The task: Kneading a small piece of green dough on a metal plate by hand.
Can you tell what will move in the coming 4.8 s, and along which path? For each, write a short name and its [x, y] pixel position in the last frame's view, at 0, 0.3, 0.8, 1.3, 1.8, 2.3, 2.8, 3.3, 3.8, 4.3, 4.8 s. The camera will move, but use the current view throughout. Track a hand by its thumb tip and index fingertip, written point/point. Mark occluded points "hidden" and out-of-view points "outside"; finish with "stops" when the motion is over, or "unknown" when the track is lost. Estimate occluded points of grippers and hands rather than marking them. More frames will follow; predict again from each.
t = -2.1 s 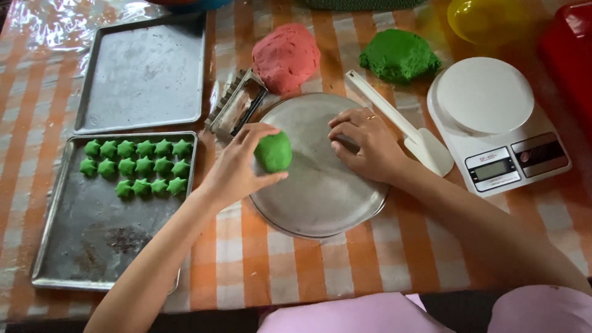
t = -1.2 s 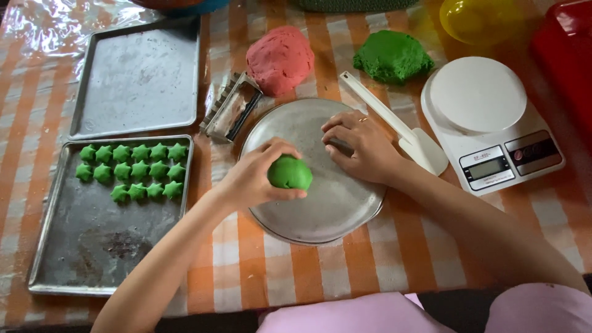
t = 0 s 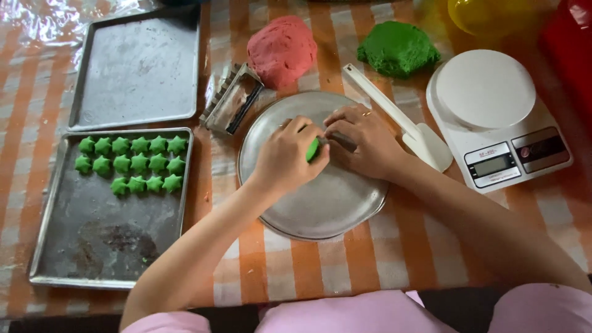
small green dough ball: [303, 150] [308, 164] [315, 151] [323, 144] [289, 132] [306, 160] [306, 152] [288, 150] [290, 171] [287, 159] [283, 159]
left hand: [325, 147]/[320, 138] [334, 159]/[324, 156] [333, 148]/[327, 140] [343, 142]/[336, 127] [284, 103]/[295, 106] [296, 132]/[312, 127] [323, 148]/[324, 123] [310, 141]/[307, 140] [313, 167]/[308, 153] [309, 152]/[302, 144] [301, 163]/[297, 153]
right hand: [328, 144]/[327, 136] [329, 145]/[326, 136] [334, 139]/[332, 139] [336, 129]/[333, 129] [342, 129]/[329, 123] [307, 206]/[308, 124] [311, 196]/[320, 144] [331, 145]/[321, 132] [328, 140]/[323, 135] stops

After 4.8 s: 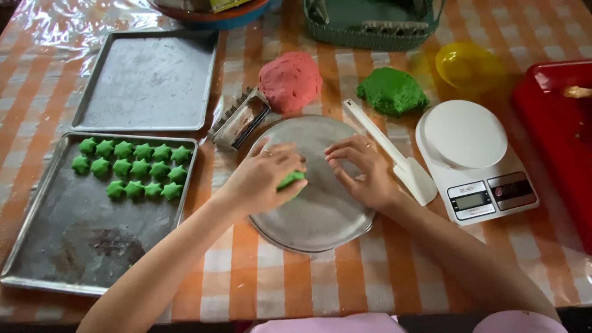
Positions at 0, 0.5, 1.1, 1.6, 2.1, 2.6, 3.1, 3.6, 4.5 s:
small green dough ball: [285, 178] [293, 173] [306, 177] [305, 173] [306, 172] [307, 172] [298, 163] [315, 172] [322, 191]
left hand: [302, 183]/[299, 173] [320, 171]/[311, 170] [333, 190]/[317, 167] [322, 168]/[314, 166] [324, 171]/[313, 167] [324, 170]/[312, 173] [315, 162]/[310, 163] [311, 150]/[313, 148] [299, 240]/[281, 159]
right hand: [330, 163]/[326, 161] [331, 162]/[327, 160] [333, 160]/[330, 158] [328, 163]/[323, 156] [330, 163]/[323, 158] [327, 159]/[335, 127] [324, 160]/[331, 130] [312, 200]/[312, 142] [315, 188]/[311, 191]

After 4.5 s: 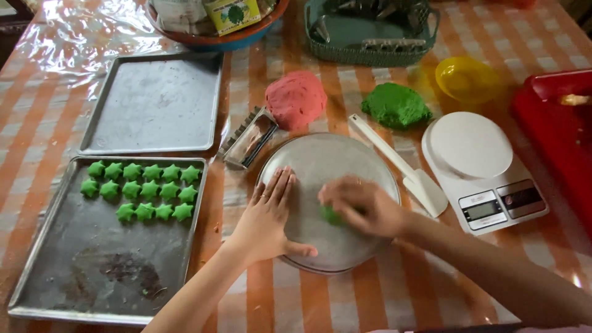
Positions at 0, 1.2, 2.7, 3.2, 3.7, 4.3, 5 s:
small green dough ball: [338, 209] [322, 194] [324, 199] [323, 203] [323, 206] [314, 197] hidden
left hand: [314, 259]/[292, 178] [313, 261]/[291, 178] [317, 267]/[295, 185] [314, 272]/[297, 187] [317, 271]/[295, 187] [311, 267]/[288, 181] [307, 262]/[289, 181]
right hand: [331, 207]/[326, 210] [311, 184]/[305, 185] [290, 206]/[289, 196] [308, 222]/[294, 212] [298, 204]/[304, 195] [286, 205]/[290, 190] [285, 230]/[285, 210]

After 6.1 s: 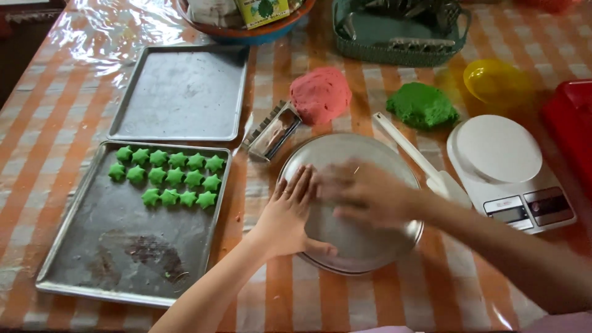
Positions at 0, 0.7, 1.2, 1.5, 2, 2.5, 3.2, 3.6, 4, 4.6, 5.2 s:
small green dough ball: hidden hidden [350, 199] [352, 176] [359, 184] [354, 205] [341, 206] stops
left hand: [332, 259]/[314, 179] [335, 259]/[316, 178] [335, 257]/[315, 177] [337, 261]/[320, 179] [334, 262]/[319, 179] [335, 253]/[318, 168] [336, 230]/[327, 190] [340, 229]/[341, 183] [342, 229]/[342, 183] [340, 229]/[339, 184] [343, 225]/[334, 192]
right hand: [332, 214]/[315, 200] [335, 199]/[330, 175] [333, 222]/[326, 210] [337, 192]/[340, 160] [356, 212]/[350, 158] [353, 238]/[335, 178] [354, 214]/[354, 204] [359, 208]/[359, 209] [355, 207]/[354, 209] [361, 209]/[366, 206] [355, 210]/[356, 207]

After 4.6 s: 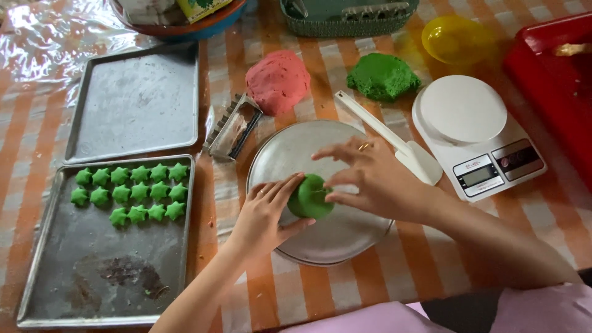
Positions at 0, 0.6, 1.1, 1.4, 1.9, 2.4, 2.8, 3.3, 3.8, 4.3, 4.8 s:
left hand: [312, 219]/[303, 173] [312, 214]/[297, 183] [296, 202]/[294, 191] [293, 205]/[287, 195] [295, 202]/[292, 200] [292, 205]/[291, 201] [292, 200]/[288, 184] [300, 197]/[299, 198] [295, 197]/[296, 196] [309, 217]/[294, 181] [298, 202]/[291, 186]
right hand: [324, 197]/[330, 193] [321, 198]/[322, 195] [304, 215]/[302, 186] [306, 215]/[302, 187] [308, 214]/[302, 189] [308, 212]/[304, 190] [309, 215]/[304, 193] [308, 216]/[304, 195] [312, 233]/[305, 180] [307, 243]/[301, 188] [323, 216]/[293, 174]

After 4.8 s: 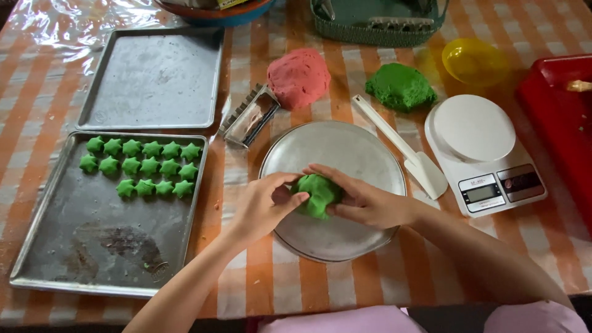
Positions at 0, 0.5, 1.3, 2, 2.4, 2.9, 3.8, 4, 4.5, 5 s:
small green dough ball: [317, 194] [321, 188] [325, 183] [333, 180] [324, 173] [319, 173] [337, 186] [337, 180] [337, 191] [334, 186]
round metal plate: [332, 191] [332, 191] [332, 191] [332, 191] [332, 191] [332, 191] [348, 212] stops
left hand: [307, 195]/[301, 179] [310, 193]/[302, 179] [317, 207]/[300, 166] [322, 229]/[293, 161] [324, 227]/[293, 158] [322, 228]/[290, 159] [332, 264]/[315, 178] stops
right hand: [330, 211]/[307, 167] [328, 186]/[315, 166] [303, 192]/[313, 189] [313, 193]/[310, 179] [300, 151]/[302, 161] [302, 155]/[305, 164] [340, 192]/[325, 175] [331, 219]/[319, 178] [333, 196]/[314, 182] [311, 184]/[316, 184]

